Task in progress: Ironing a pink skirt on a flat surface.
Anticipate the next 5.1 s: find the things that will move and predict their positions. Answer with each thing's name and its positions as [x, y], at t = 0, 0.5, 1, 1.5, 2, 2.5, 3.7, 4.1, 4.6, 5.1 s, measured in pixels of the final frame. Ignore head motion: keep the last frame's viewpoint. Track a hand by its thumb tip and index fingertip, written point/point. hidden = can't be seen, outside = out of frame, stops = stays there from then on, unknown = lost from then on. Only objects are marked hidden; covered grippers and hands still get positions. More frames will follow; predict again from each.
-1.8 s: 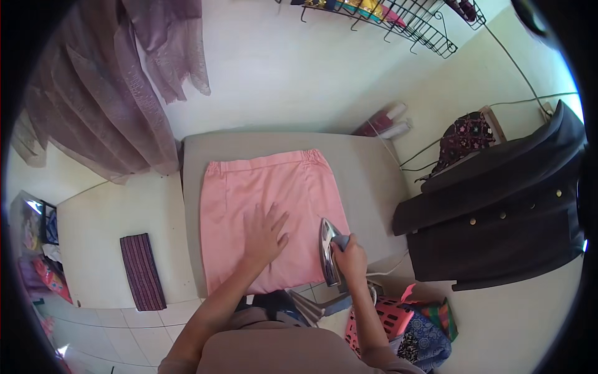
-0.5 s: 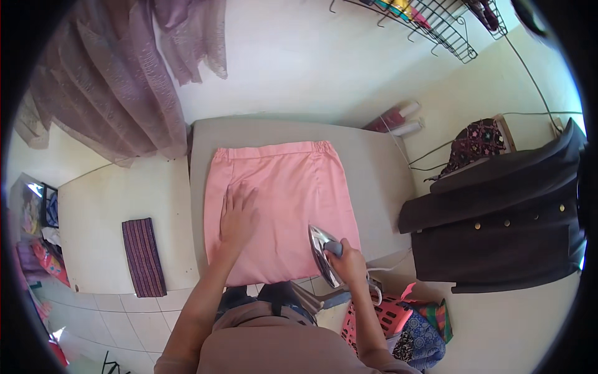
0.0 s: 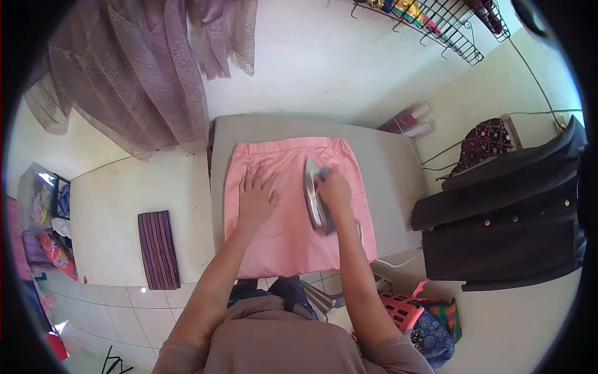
gray and chrome clothes iron: [317, 195] [310, 189] [309, 255] [278, 191] [267, 219] [257, 251] [267, 251] [280, 195] [314, 220] [339, 246]
left hand: [275, 193]/[275, 171] [269, 204]/[269, 183] [257, 233]/[256, 212] [256, 234]/[249, 211] [244, 241]/[233, 221] [230, 244]/[226, 226] [237, 234]/[232, 221] [258, 235]/[259, 215] [259, 238]/[257, 217] [295, 238]/[299, 217]
right hand: [316, 178]/[331, 175] [308, 173]/[323, 166] [311, 246]/[324, 238] [278, 168]/[290, 165] [265, 200]/[279, 195] [254, 233]/[265, 227] [264, 240]/[277, 231] [278, 172]/[290, 169] [314, 202]/[329, 193] [339, 237]/[349, 224]

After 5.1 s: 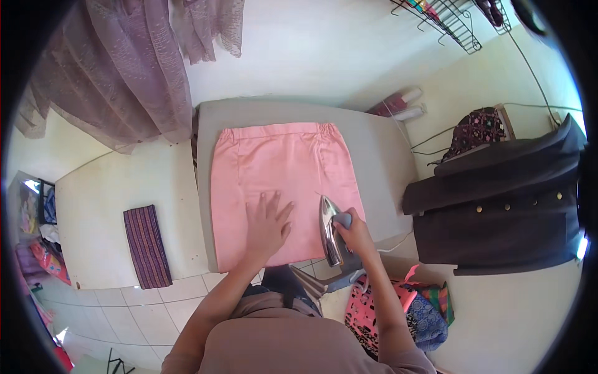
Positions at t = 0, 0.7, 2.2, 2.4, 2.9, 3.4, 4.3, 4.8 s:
gray and chrome clothes iron: [334, 231] [350, 224] [324, 219] [314, 174] [340, 223] [347, 204] [333, 227] [305, 171]
left hand: [289, 224]/[292, 202] [309, 222]/[307, 200] [255, 188]/[245, 168] [255, 182]/[247, 162] [245, 220]/[238, 199] [242, 220]/[237, 198] [245, 216]/[237, 195] [252, 210]/[246, 189]
right hand: [334, 221]/[344, 208] [349, 213]/[359, 203] [321, 211]/[328, 200] [310, 154]/[319, 146] [339, 212]/[348, 202] [345, 191]/[354, 180] [334, 217]/[342, 207] [301, 151]/[313, 146]

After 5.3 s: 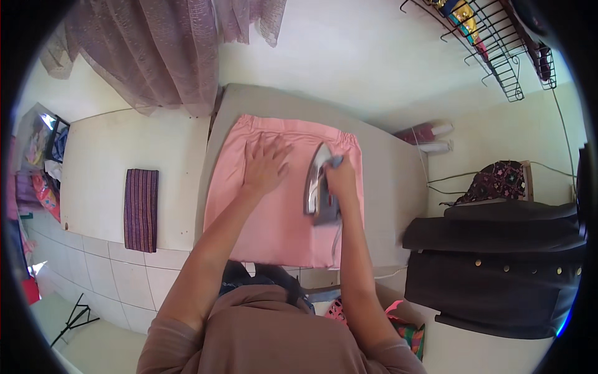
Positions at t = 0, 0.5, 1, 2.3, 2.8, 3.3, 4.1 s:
gray and chrome clothes iron: [320, 184] [304, 240] [269, 173] [229, 207] [226, 214] [239, 188] [276, 226]
left hand: [287, 167]/[290, 147] [250, 195]/[254, 173] [241, 207]/[243, 186] [220, 215]/[209, 186] [217, 224]/[206, 189] [228, 225]/[216, 191] [234, 220]/[236, 196]
right hand: [325, 163]/[339, 159] [304, 229]/[317, 223] [272, 149]/[286, 142] [230, 190]/[243, 180] [224, 192]/[234, 183] [242, 164]/[256, 157] [277, 209]/[292, 201]

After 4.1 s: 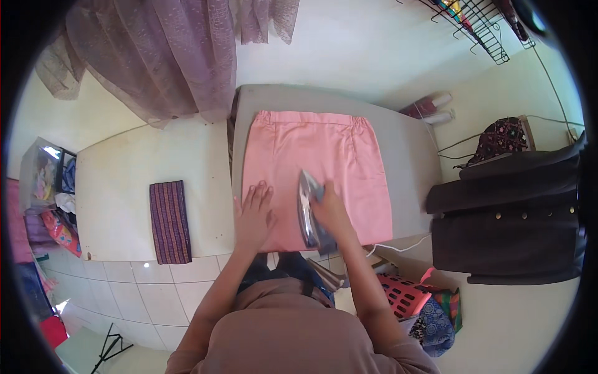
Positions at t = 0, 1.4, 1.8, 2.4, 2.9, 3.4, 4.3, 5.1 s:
gray and chrome clothes iron: [313, 211] [352, 166] [370, 208] [375, 220] [368, 170] [349, 182] [341, 159] [369, 171]
left hand: [270, 213]/[270, 189] [329, 220]/[329, 204] [327, 220]/[322, 205] [325, 221]/[325, 199] [326, 219]/[327, 195] [325, 218]/[323, 194] [310, 212]/[309, 191] [302, 214]/[303, 191]
right hand: [312, 195]/[325, 186] [352, 153]/[362, 142] [370, 195]/[378, 185] [375, 209]/[383, 201] [369, 154]/[377, 149] [348, 165]/[356, 157] [338, 144]/[347, 138] [370, 156]/[379, 148]

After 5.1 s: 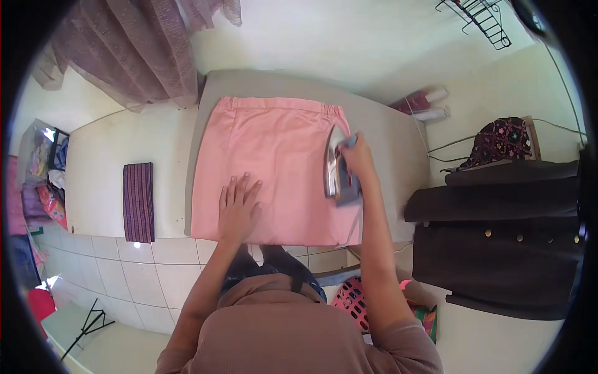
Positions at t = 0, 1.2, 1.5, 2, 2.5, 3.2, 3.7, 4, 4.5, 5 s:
gray and chrome clothes iron: [338, 165] [295, 210] [287, 149] [305, 192] [325, 218] [337, 224] [345, 162] [341, 226] [315, 194] [286, 148]
left hand: [257, 206]/[258, 182] [253, 209]/[254, 186] [257, 205]/[257, 184] [257, 209]/[258, 186] [290, 215]/[293, 191] [286, 213]/[290, 190] [285, 210]/[290, 188] [284, 211]/[287, 188] [280, 203]/[272, 176] [249, 188]/[247, 166]
right hand: [339, 148]/[353, 141] [296, 200]/[308, 189] [290, 129]/[303, 122] [308, 177]/[324, 166] [323, 204]/[336, 193] [339, 211]/[349, 201] [345, 147]/[356, 141] [343, 211]/[353, 202] [316, 181]/[326, 170] [285, 132]/[295, 127]

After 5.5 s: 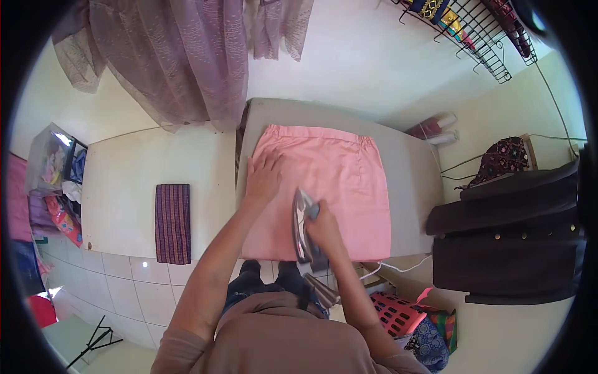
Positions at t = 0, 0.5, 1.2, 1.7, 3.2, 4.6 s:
gray and chrome clothes iron: [306, 228] [293, 222] [281, 204] [271, 175] [342, 181] [439, 183]
left hand: [279, 175]/[282, 156] [268, 237]/[262, 212] [261, 235]/[254, 211] [271, 242]/[260, 215] [317, 228]/[316, 204] [282, 207]/[275, 187]
right hand: [308, 216]/[318, 204] [294, 205]/[305, 197] [280, 186]/[293, 178] [266, 152]/[280, 148] [345, 167]/[356, 156] [446, 186]/[450, 182]

